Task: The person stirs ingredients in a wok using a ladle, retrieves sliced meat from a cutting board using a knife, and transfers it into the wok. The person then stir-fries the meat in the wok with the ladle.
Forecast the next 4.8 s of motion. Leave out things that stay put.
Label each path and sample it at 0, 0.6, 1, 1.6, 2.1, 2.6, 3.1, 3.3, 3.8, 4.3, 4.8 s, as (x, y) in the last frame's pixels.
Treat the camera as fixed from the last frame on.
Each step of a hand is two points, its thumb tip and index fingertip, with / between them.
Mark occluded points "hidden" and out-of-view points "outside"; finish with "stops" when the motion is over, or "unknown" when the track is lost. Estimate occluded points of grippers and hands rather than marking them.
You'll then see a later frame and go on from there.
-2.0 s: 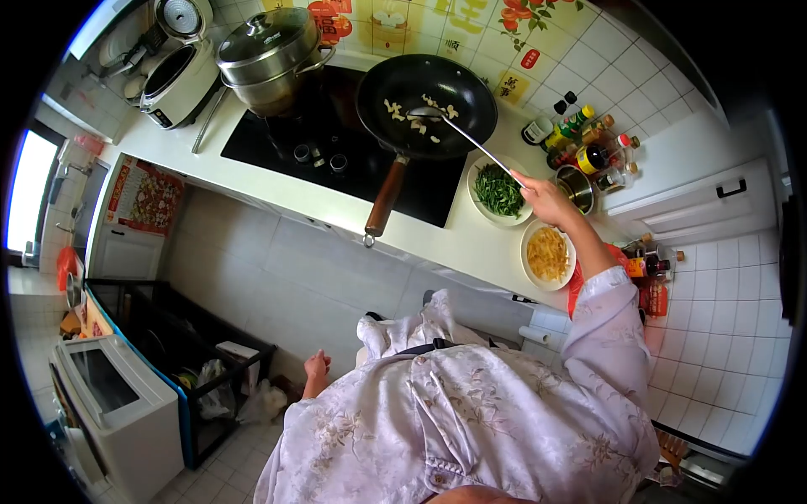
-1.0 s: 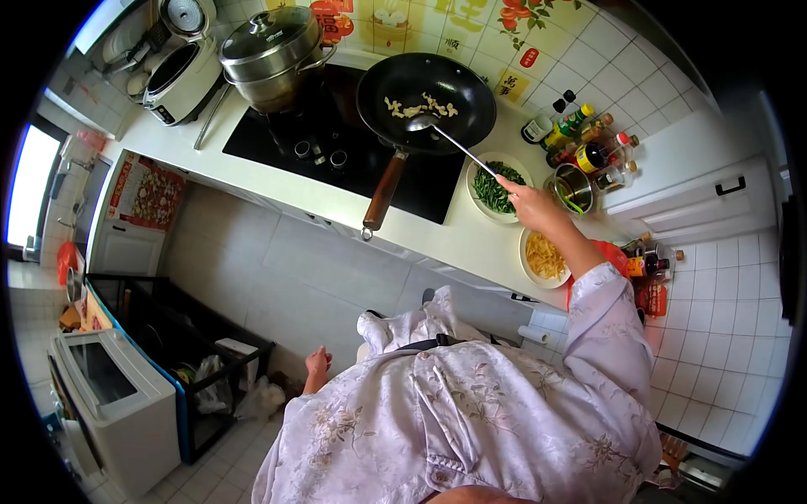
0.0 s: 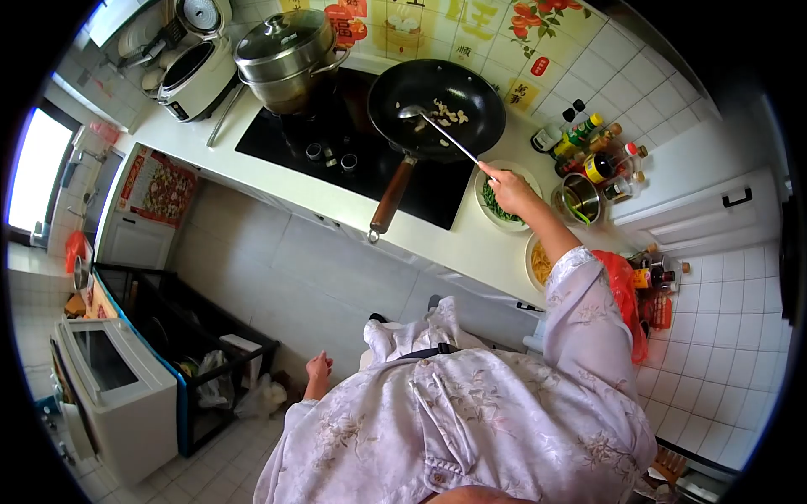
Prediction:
long steel ladle: (450, 139) (451, 132) (502, 146) (482, 145) (487, 148) (481, 158) (487, 122) (458, 133) (507, 156) (461, 129) (472, 134)
left hand: (324, 351)/(327, 358) (324, 365)/(327, 375) (324, 360)/(327, 370) (324, 360)/(327, 369) (325, 351)/(325, 360) (325, 358)/(328, 367) (322, 356)/(325, 366) (328, 360)/(330, 369) (388, 210)/(383, 201) (363, 222)/(362, 210) (338, 332)/(336, 332)
right hand: (491, 183)/(481, 163) (501, 177)/(489, 160) (559, 186)/(545, 167) (506, 187)/(502, 171) (523, 195)/(515, 176) (534, 212)/(524, 193) (516, 168)/(509, 153) (491, 177)/(484, 160) (566, 197)/(553, 177) (501, 170)/(491, 152) (514, 179)/(505, 161)

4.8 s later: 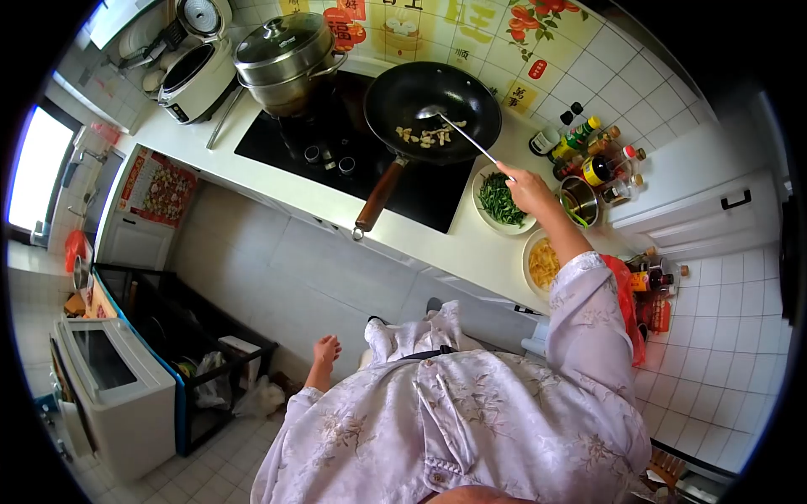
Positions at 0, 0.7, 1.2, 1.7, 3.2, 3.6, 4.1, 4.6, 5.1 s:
long steel ladle: (468, 137) (447, 143) (495, 145) (475, 154) (492, 157) (510, 172) (474, 132) (502, 145) (489, 140)
left hand: (335, 334)/(334, 334) (330, 344)/(329, 343) (332, 356)/(331, 355) (325, 359)/(325, 358) (324, 359)/(324, 358) (329, 351)/(329, 350) (332, 361)/(332, 358) (340, 350)/(340, 349) (336, 367)/(336, 365)
right hand: (510, 183)/(501, 164) (503, 185)/(491, 169) (550, 187)/(540, 170) (520, 207)/(512, 188) (530, 203)/(523, 187) (566, 214)/(552, 194) (517, 172)/(507, 156) (555, 183)/(543, 169) (550, 178)/(537, 163)

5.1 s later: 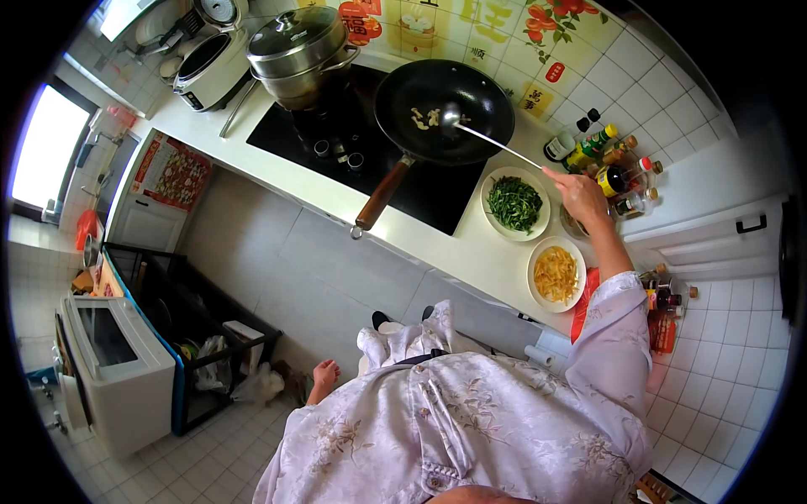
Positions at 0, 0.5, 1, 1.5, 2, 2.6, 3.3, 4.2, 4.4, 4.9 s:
long steel ladle: (497, 144) (496, 144) (495, 138) (504, 141) (484, 140) (453, 141) stops
cleaver with black handle: hidden hidden hidden hidden hidden hidden (87, 255) (88, 252) (88, 235) (123, 186)
sliced meat: hidden hidden hidden hidden hidden hidden (85, 265) (88, 262) (91, 242) (158, 181)
left hand: (334, 360)/(333, 358) (335, 350)/(334, 348) (341, 365)/(340, 363) (342, 368)/(342, 366) (331, 378)/(330, 376) (248, 351)/(251, 350) (235, 355)/(240, 357) (190, 300)/(194, 302) (170, 287)/(172, 289) (201, 266)/(204, 260)
right hand: (559, 187)/(546, 170) (540, 191)/(533, 173) (546, 188)/(537, 169) (547, 189)/(540, 169) (526, 196)/(518, 170) (186, 236)/(182, 225) (105, 230)/(105, 226) (104, 240)/(111, 235) (111, 224)/(118, 221) (168, 195)/(179, 200)

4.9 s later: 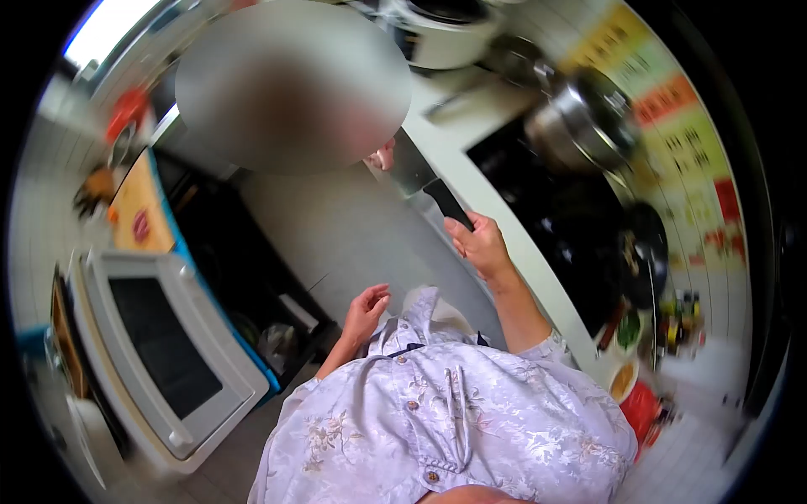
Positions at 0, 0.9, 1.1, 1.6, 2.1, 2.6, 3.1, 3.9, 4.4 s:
cleaver with black handle: (416, 176) (673, 291) (680, 285) (674, 263) (181, 159) (123, 181) (120, 181) hidden hidden
sliced meat: (381, 154) (626, 255) stops
left hand: (387, 298)/(386, 287) (469, 344)/(469, 334) (461, 338)/(461, 329) (412, 348)/(410, 340) (327, 349)/(326, 344) (367, 386)/(365, 386) (336, 358)/(334, 357) (371, 367)/(369, 362) (441, 395)/(436, 387)
right hand: (446, 221)/(452, 233) (653, 311)/(660, 312) (659, 312)/(664, 314) (650, 313)/(642, 311) (262, 174)/(258, 167) (148, 184)/(144, 177) (154, 188)/(149, 176) (641, 314)/(644, 303) (646, 339)/(649, 325)

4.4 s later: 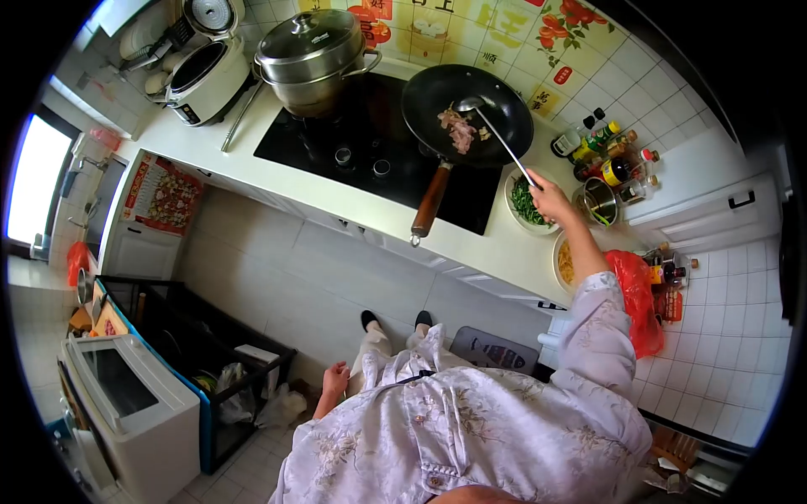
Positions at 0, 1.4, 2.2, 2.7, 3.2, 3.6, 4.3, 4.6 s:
long steel ladle: (501, 140) (532, 159) (544, 157) (500, 157) (503, 153) (522, 161) (495, 155) (564, 163)
sliced meat: (459, 131) (460, 123) (463, 123) (466, 124) (463, 116) (476, 125) (496, 141) (490, 139)
left hand: (347, 368)/(345, 363) (335, 369)/(336, 368) (365, 364)/(364, 361) (357, 372)/(357, 370) (365, 363)/(364, 360) (366, 379)/(365, 377) (361, 369)/(360, 366) (366, 375)/(365, 373)
right hand: (531, 191)/(529, 174) (580, 205)/(568, 188) (590, 202)/(582, 185) (543, 205)/(535, 189) (546, 197)/(537, 182) (562, 205)/(554, 189) (527, 193)/(519, 178) (618, 206)/(607, 192)

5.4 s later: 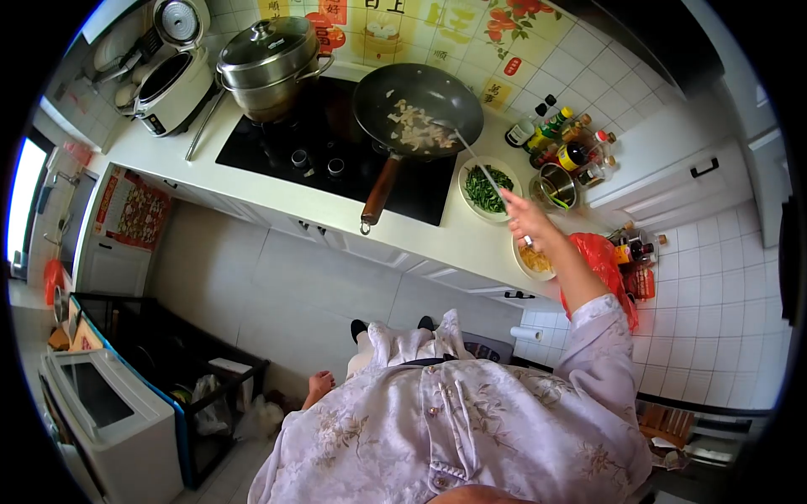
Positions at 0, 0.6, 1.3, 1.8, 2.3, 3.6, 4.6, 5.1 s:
long steel ladle: (478, 161) (450, 162) (486, 145) (463, 129) (521, 146) (460, 120) (474, 127) (484, 141)
sliced meat: (420, 129) (407, 127) (430, 142) (439, 128) (437, 124) (428, 124) (437, 125) (437, 130)
left hand: (331, 371)/(330, 371) (312, 360)/(313, 359) (339, 384)/(338, 382) (377, 386)/(373, 383) (365, 389)/(362, 387) (357, 371)/(355, 370) (358, 375)/(355, 373) (359, 365)/(357, 364)
right hand: (508, 209)/(502, 193) (495, 208)/(488, 193) (536, 183)/(524, 166) (507, 160)/(495, 146) (578, 172)/(562, 159) (492, 153)/(483, 141) (504, 164)/(495, 150) (517, 180)/(507, 164)

